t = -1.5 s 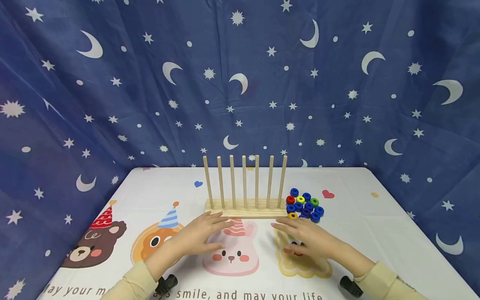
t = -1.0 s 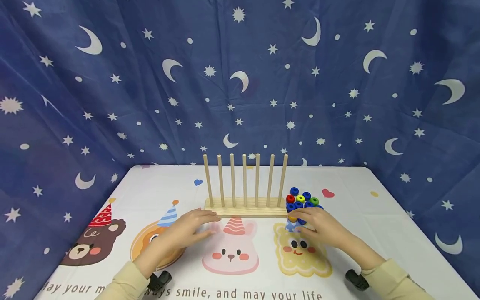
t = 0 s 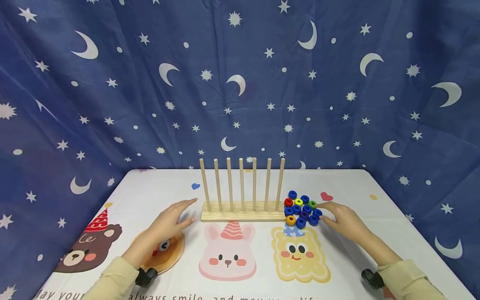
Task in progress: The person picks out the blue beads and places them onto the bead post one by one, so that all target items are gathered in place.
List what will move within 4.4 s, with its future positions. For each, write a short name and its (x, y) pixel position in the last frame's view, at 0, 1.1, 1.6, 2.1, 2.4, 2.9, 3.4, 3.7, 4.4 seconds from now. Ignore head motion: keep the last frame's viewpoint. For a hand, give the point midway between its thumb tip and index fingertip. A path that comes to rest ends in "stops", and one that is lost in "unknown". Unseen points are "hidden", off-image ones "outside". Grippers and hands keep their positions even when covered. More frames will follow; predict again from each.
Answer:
blue ring bead: (317, 213) (317, 213) (317, 214) (319, 213) (319, 213) (318, 212) (316, 209) (308, 210) (288, 214)
left hand: (195, 209) (207, 211) stops
right hand: (318, 212) (317, 215) (317, 216) (318, 216) (318, 215) (317, 214) (315, 211) (310, 210) (288, 216)

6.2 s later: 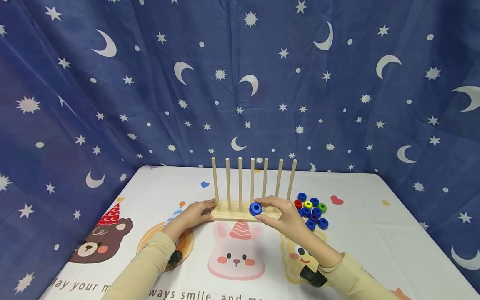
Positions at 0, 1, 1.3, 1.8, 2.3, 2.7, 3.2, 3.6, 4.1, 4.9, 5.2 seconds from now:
blue ring bead: (256, 208) (234, 172) (225, 160) (220, 151) (225, 153) (226, 155) (229, 207) stops
right hand: (255, 209) (233, 173) (227, 161) (219, 152) (224, 154) (225, 155) (225, 156) (225, 156) (230, 154) (247, 148) (257, 145)

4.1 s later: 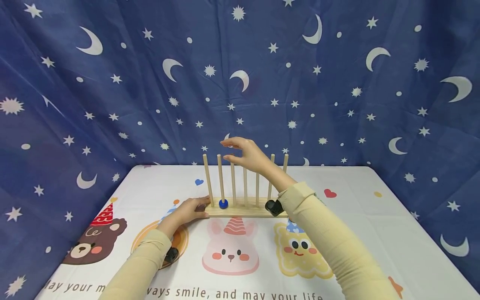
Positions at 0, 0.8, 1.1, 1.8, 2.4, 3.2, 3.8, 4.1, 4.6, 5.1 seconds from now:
right hand: (221, 151) (237, 145) (248, 142) (277, 143) (299, 159) (306, 190) (312, 208) (314, 215) (314, 219) (316, 219)

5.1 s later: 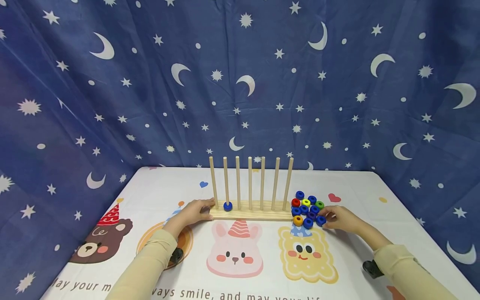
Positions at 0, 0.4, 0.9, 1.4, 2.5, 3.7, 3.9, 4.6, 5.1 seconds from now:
blue ring bead: (321, 221) (321, 220) (323, 221) (322, 219) (304, 208) (278, 207) (277, 206) (263, 197) (255, 189)
right hand: (320, 223) (320, 223) (321, 223) (321, 222) (303, 207) (276, 208) (275, 207) (261, 199) (253, 190)

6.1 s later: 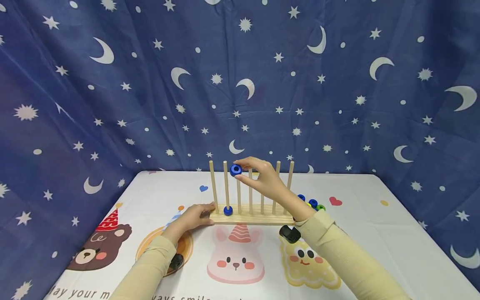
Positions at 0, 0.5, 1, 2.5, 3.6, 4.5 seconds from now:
blue ring bead: (236, 170) (228, 160) hidden (228, 207) stops
right hand: (234, 171) (226, 160) unknown

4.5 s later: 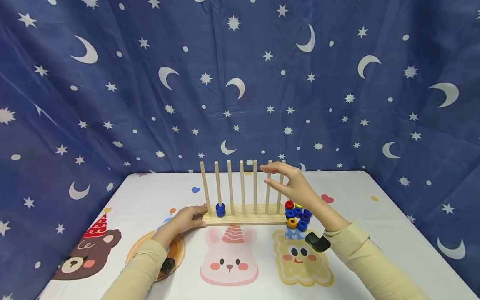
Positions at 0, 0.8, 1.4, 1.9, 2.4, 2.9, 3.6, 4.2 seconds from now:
right hand: (263, 175) (286, 186) (297, 200) (300, 210) (301, 219) (300, 223) (302, 230) (300, 230)

